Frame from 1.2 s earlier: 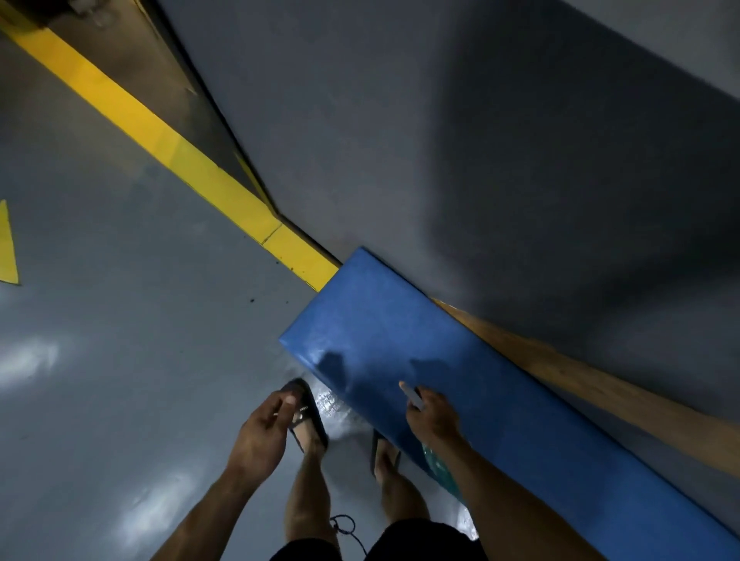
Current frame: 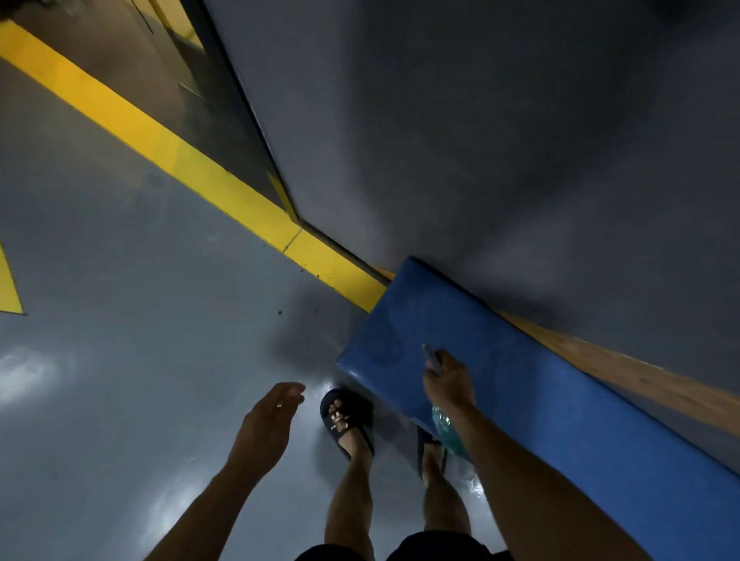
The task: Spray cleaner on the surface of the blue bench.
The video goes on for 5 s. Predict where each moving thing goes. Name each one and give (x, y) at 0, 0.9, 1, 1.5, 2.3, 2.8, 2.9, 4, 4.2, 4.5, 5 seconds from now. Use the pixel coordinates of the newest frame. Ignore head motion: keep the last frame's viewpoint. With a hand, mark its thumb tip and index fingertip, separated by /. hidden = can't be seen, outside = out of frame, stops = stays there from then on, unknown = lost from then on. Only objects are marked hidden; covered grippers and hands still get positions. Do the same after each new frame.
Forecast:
green spray bottle with grey trigger head: (445, 425) (409, 452) (414, 441) (500, 440) hidden hidden hidden hidden hidden hidden hidden
left hand: (292, 389)/(305, 389) (275, 404)/(286, 404) (278, 405)/(287, 406) (357, 388)/(368, 391) unknown
right hand: (431, 372)/(428, 373) (386, 399)/(387, 397) (398, 387)/(400, 386) (484, 379)/(486, 387) unknown

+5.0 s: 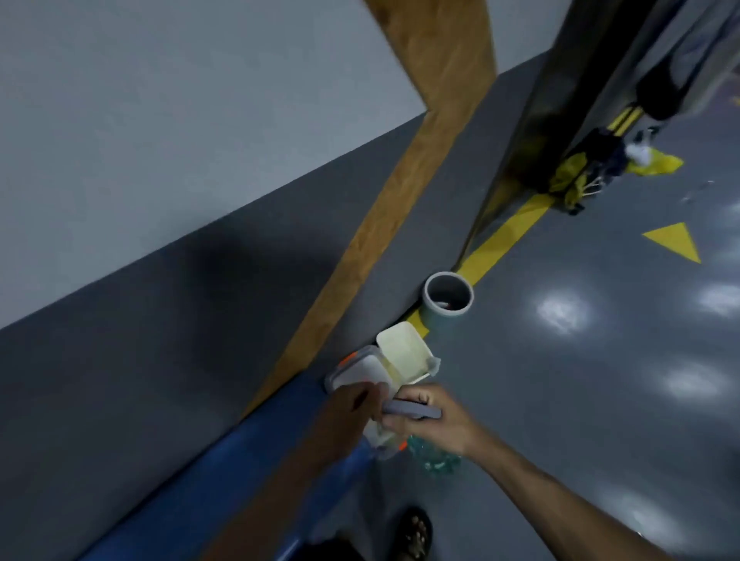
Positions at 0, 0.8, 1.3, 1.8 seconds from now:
green spray bottle with grey trigger head: (429, 449) (360, 366) (393, 373) (382, 377)
left hand: (385, 386)/(371, 419) (363, 382)/(366, 390) (371, 412)/(374, 411) (375, 426)/(379, 421)
right hand: (381, 414)/(400, 420) (386, 389)/(370, 374) (398, 371)/(398, 373) (385, 369)/(388, 369)

